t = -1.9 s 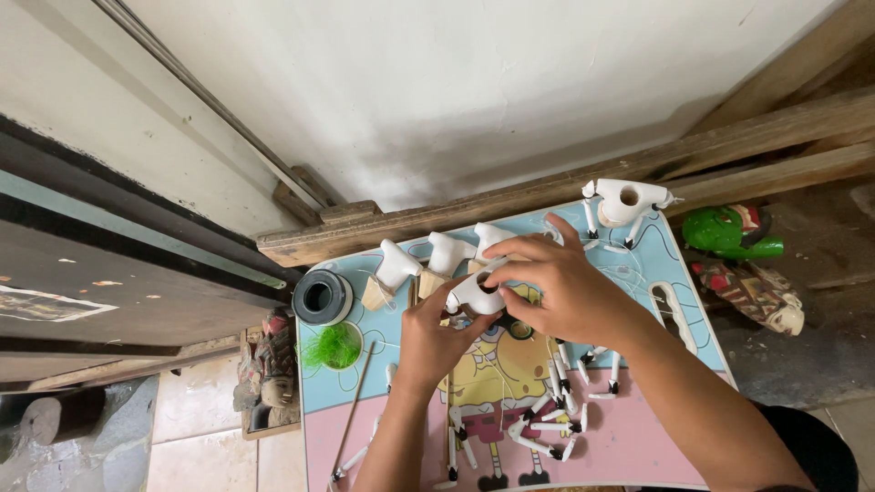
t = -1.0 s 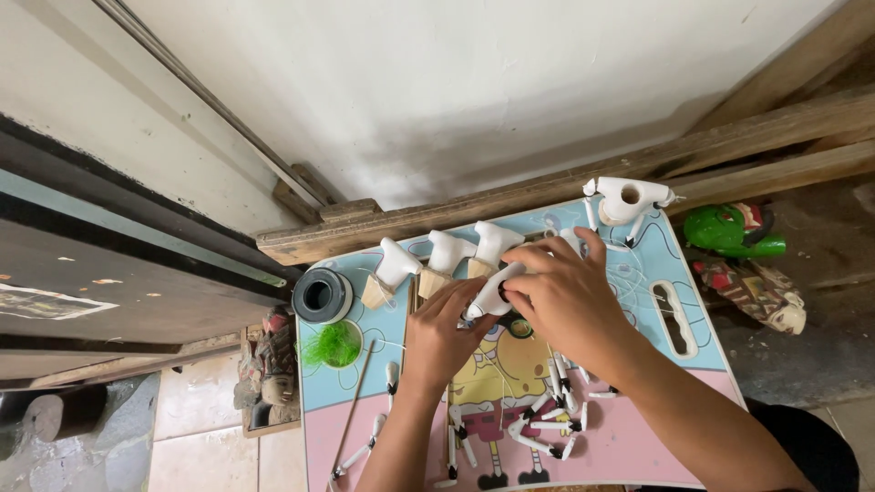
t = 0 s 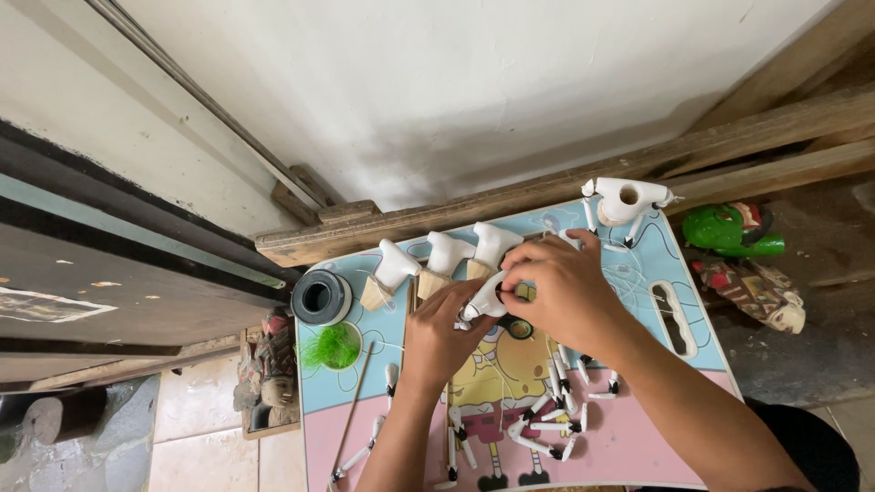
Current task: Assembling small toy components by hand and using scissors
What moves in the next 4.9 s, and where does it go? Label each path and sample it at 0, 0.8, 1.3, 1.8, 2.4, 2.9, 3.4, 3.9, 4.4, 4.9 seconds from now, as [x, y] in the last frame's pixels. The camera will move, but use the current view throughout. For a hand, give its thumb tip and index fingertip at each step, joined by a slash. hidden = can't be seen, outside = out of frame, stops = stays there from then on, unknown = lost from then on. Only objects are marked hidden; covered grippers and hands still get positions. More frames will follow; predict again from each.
white puppet torso with wooden base: [487, 298] [481, 299] [482, 300] [481, 295] [476, 294] [471, 283] [470, 288] [466, 285] stops
left hand: [493, 308]/[483, 285] [493, 308]/[480, 282] [496, 313]/[480, 285] [494, 312]/[475, 282] [491, 310]/[465, 279] [489, 308]/[456, 273] stops
right hand: [504, 292]/[510, 297] [505, 290]/[512, 295] [504, 289]/[507, 294] [510, 291]/[498, 290] [506, 292]/[490, 279] [513, 295]/[496, 234] [518, 318]/[493, 246] [515, 285]/[493, 252] [515, 267]/[498, 252] [514, 270]/[494, 252]

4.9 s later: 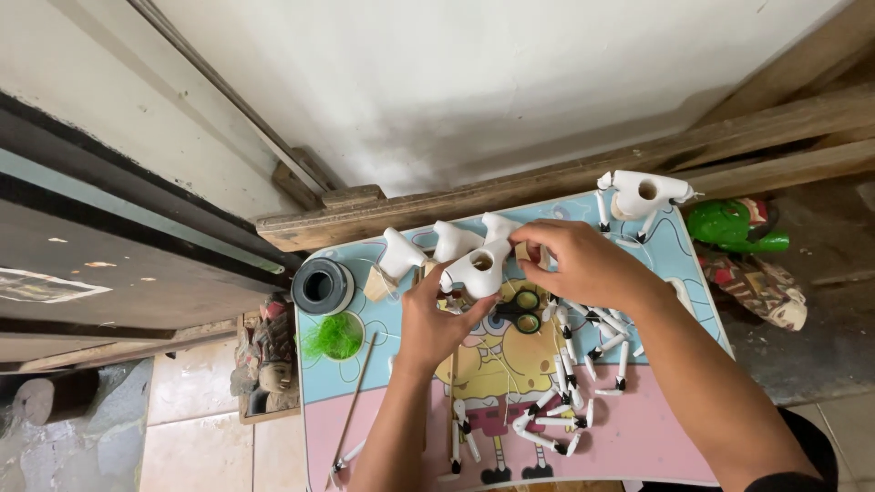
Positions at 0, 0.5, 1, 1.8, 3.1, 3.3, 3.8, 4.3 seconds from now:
white puppet torso with wooden base: [477, 272] [477, 276] [474, 275] [484, 345] [480, 340] stops
left hand: [493, 297]/[463, 263] [495, 301]/[464, 266] [493, 303]/[463, 267] [488, 383]/[485, 330] [490, 365]/[483, 310] [487, 354]/[482, 307] [483, 334]/[483, 293] [480, 313]/[481, 286]
right hand: [527, 264]/[507, 246] [527, 275]/[504, 230] [523, 289]/[498, 232] [525, 318]/[498, 271] [569, 310]/[557, 304] stops

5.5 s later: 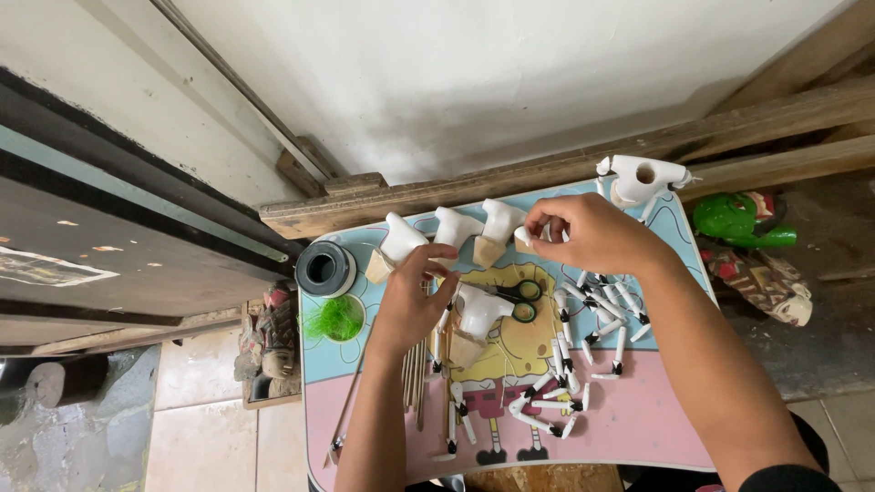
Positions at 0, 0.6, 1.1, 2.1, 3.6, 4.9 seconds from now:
white jointed puppet limb with black joint: [525, 238] [532, 247] [530, 258] [531, 256] [524, 253] [486, 265]
left hand: [455, 277]/[455, 257] [456, 280]/[456, 258] [457, 280]/[460, 256] [462, 281]/[460, 259] [473, 291]/[477, 275] [487, 289]/[483, 275]
right hand: [536, 245]/[531, 239] [541, 246]/[527, 230] [539, 252]/[512, 232] [548, 246]/[515, 244] [529, 242]/[514, 233] [551, 305]/[554, 308]

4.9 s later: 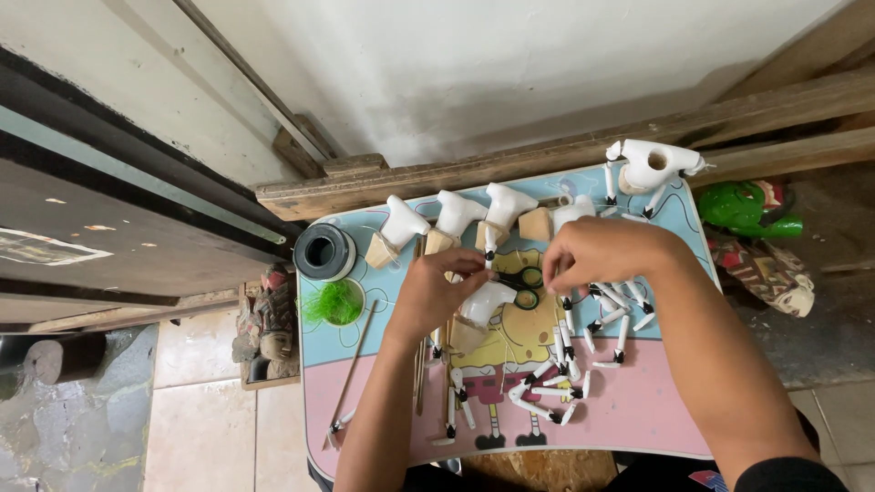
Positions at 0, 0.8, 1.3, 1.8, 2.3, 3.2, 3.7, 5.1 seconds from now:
white jointed puppet limb with black joint: [489, 251] [482, 249] [480, 247] [480, 246] [478, 246] [477, 245] [476, 244] [466, 238]
white jointed puppet limb with black joint: [559, 350] [559, 350] [559, 350] [558, 360] [555, 357] [543, 313] [527, 278] [497, 289]
left hand: [490, 276]/[486, 262] [485, 273]/[482, 258] [483, 273]/[481, 258] [483, 272]/[479, 258] [481, 271]/[476, 258] [482, 271]/[478, 258] [482, 269]/[478, 257] [482, 260]/[472, 251]
right hand: [556, 294]/[558, 296] [554, 339]/[549, 334] [550, 346]/[548, 341] [551, 352]/[547, 345] [539, 350]/[549, 344] [537, 310]/[536, 302] [528, 277]/[525, 262] [487, 299]/[498, 283]

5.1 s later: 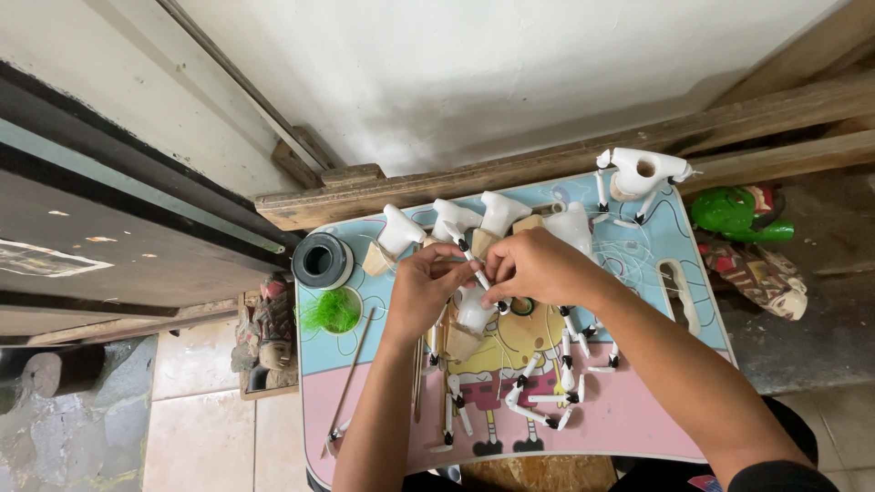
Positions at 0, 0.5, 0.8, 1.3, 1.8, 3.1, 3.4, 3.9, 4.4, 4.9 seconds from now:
white jointed puppet limb with black joint: [492, 294] [489, 293] [486, 293] [485, 291] [523, 280] [546, 286] stops
white jointed puppet limb with black joint: hidden hidden hidden hidden hidden hidden hidden [554, 269] [543, 267] [534, 259]
right hand: [483, 304]/[494, 288] [474, 302]/[488, 286] [472, 300]/[484, 286] [476, 293]/[480, 284] [516, 287]/[519, 273] [582, 285]/[576, 281] [585, 287]/[577, 284] [570, 275]/[556, 274] [561, 272]/[550, 261] [546, 262]/[538, 259]

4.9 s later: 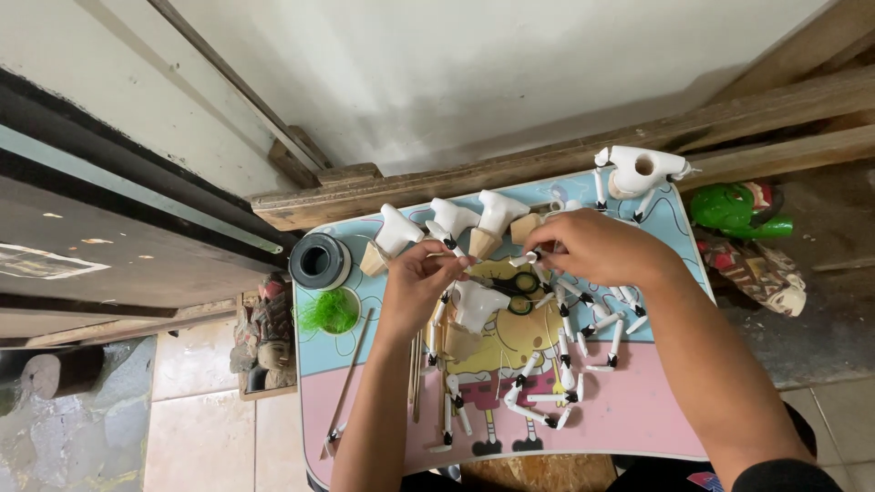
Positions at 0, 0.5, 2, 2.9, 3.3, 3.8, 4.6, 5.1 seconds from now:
white jointed puppet limb with black joint: [450, 243] [455, 245] [458, 246] [421, 234] stops
white jointed puppet limb with black joint: [532, 258] [504, 284] [493, 299] [468, 285] stops
left hand: [470, 262]/[457, 254] [474, 265]/[462, 257] [481, 274]/[468, 258] [442, 252]/[431, 241] [441, 253]/[429, 240] [435, 253]/[421, 243] [437, 251]/[425, 238] [442, 252]/[428, 241]
right hand: [544, 262]/[536, 259] [508, 302]/[509, 298] [496, 310]/[497, 318] [557, 225]/[549, 225] [572, 209]/[562, 211] [572, 200]/[565, 204] [560, 216]/[556, 217] [581, 251]/[576, 255]

